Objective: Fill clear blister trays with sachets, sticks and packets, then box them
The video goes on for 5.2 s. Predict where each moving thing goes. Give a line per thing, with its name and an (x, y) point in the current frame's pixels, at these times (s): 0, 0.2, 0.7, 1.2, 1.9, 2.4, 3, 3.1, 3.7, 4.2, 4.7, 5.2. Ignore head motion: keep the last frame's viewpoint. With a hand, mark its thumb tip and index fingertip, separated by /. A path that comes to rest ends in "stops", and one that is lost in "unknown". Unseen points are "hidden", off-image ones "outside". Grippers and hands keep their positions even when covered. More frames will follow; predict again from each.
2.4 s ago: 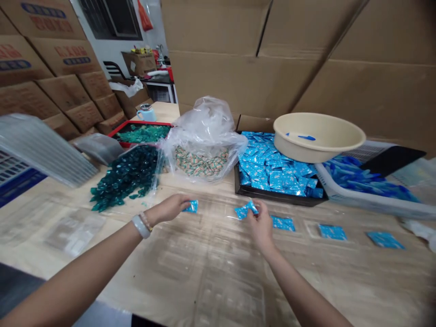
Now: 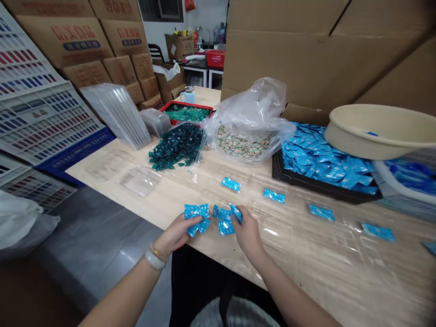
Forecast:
bunch of blue sachets: (197, 218) (208, 215) (232, 225) (263, 268) (274, 229) (337, 290) hidden hidden hidden hidden hidden hidden
blue sachet: (224, 220) (227, 227) (293, 244) (281, 274) (282, 273) (282, 273) (282, 273) (282, 273) (282, 273) (282, 273) hidden hidden
blue sachet: hidden hidden hidden hidden (291, 227) (281, 223) stops
blue sachet: hidden hidden hidden hidden hidden (346, 280) (346, 251) stops
blue sachet: hidden hidden hidden hidden hidden hidden (366, 315) (371, 325) (360, 315) stops
blue sachet: hidden hidden hidden hidden hidden (346, 262) (341, 237) (387, 242) outside outside stops
left hand: (203, 217)/(208, 212) (213, 216)/(218, 211) (237, 223)/(242, 222) (276, 271)/(281, 269) (289, 233)/(284, 230) (363, 289)/(348, 277) (373, 310)/(368, 301) (376, 321)/(379, 320) outside/(388, 285) (352, 178)/(342, 171) (333, 161)/(329, 163) outside/(426, 230)
right hand: (234, 216)/(232, 210) (233, 215)/(227, 210) (313, 245)/(316, 241) (304, 275)/(298, 271) (301, 232)/(297, 230) (386, 286)/(379, 283) (378, 251)/(367, 248) outside/(422, 257) outside outside (385, 174)/(383, 177) outside

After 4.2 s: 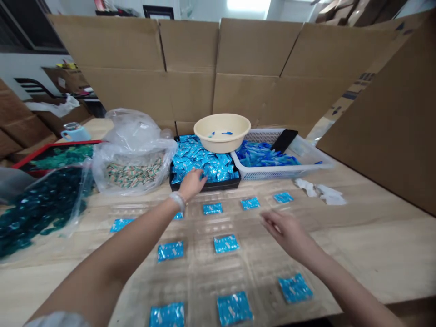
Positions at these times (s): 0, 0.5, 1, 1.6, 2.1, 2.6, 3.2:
blue sachet: hidden hidden (244, 198) (317, 222) (312, 223) (307, 224) (307, 224)
blue sachet: hidden hidden (241, 217) (288, 238) (354, 246) (348, 270) hidden
left hand: (209, 180)/(207, 174) (203, 168)/(202, 170) (251, 202)/(245, 204) (296, 234)/(293, 233) (359, 237)/(351, 232) outside/(324, 298) (300, 281)/(289, 242)
right hand: (262, 220)/(256, 218) (226, 168)/(227, 171) (287, 235)/(284, 220) (336, 227)/(335, 218) (380, 246)/(373, 243) (352, 266)/(356, 254) (324, 243)/(323, 235)

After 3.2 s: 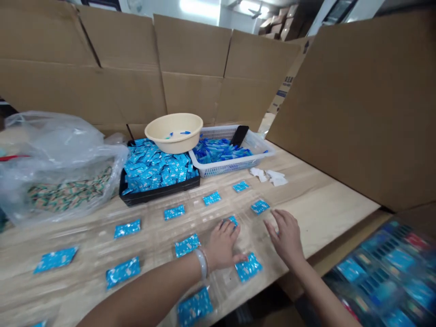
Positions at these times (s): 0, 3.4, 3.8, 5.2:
bunch of blue-teal sticks: hidden (294, 235) (256, 200) (274, 242)
left hand: (249, 262)/(242, 228) (232, 177)/(233, 176) (234, 173)/(235, 172) (218, 212)/(222, 211)
right hand: (267, 221)/(267, 214) (283, 219)/(285, 231) (253, 191)/(255, 192) (279, 220)/(270, 226)

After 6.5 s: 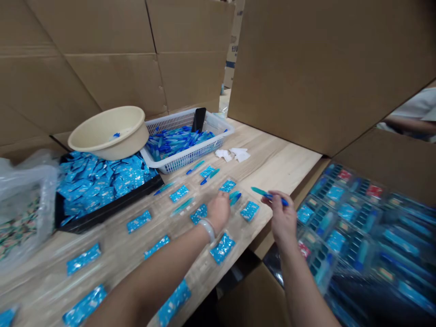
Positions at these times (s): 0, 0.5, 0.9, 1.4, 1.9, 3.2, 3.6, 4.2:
bunch of blue-teal sticks: (268, 195) (225, 184) (208, 180) (211, 188) (181, 196) hidden hidden hidden
blue-teal stick: (234, 197) (186, 204) (134, 212) (128, 203) (126, 210) (102, 217) stops
right hand: (272, 196)/(268, 194) (219, 180)/(218, 177) (205, 185)/(210, 182) (209, 185)/(208, 185) (177, 201)/(174, 199) (150, 147)/(149, 143) (172, 159)/(171, 158) unknown

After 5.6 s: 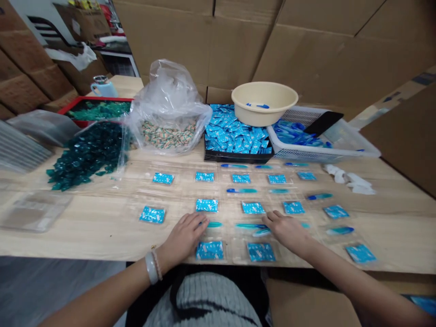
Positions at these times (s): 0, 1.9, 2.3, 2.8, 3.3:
bunch of blue-teal sticks: (253, 227) (239, 157) (177, 175) hidden hidden
blue-teal stick: hidden hidden hidden (177, 164) (160, 165)
left hand: (200, 235)/(209, 223) (240, 166)/(240, 157) (175, 181)/(179, 182) (162, 165)/(167, 164) (139, 203)/(145, 193)
right hand: (275, 226)/(268, 226) (239, 150)/(236, 151) (211, 162)/(212, 161) (208, 165)/(206, 165) (176, 183)/(174, 180)

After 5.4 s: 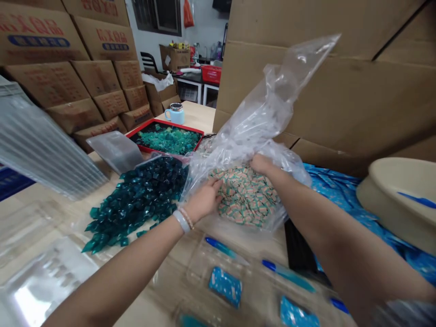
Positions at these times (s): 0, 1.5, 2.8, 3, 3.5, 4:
small beige-green packets: hidden (221, 172) (221, 202) (221, 204) (221, 211) (219, 213)
left hand: (222, 195)/(226, 181) (207, 187)/(208, 187) (217, 208)/(221, 200) (216, 208)/(220, 201) (214, 213)/(220, 215) (218, 213)/(223, 214)
right hand: (249, 159)/(250, 159) (222, 173)/(218, 173) (228, 207)/(224, 206) (226, 208)/(224, 208) (226, 215)/(220, 211) (226, 214)/(223, 216)

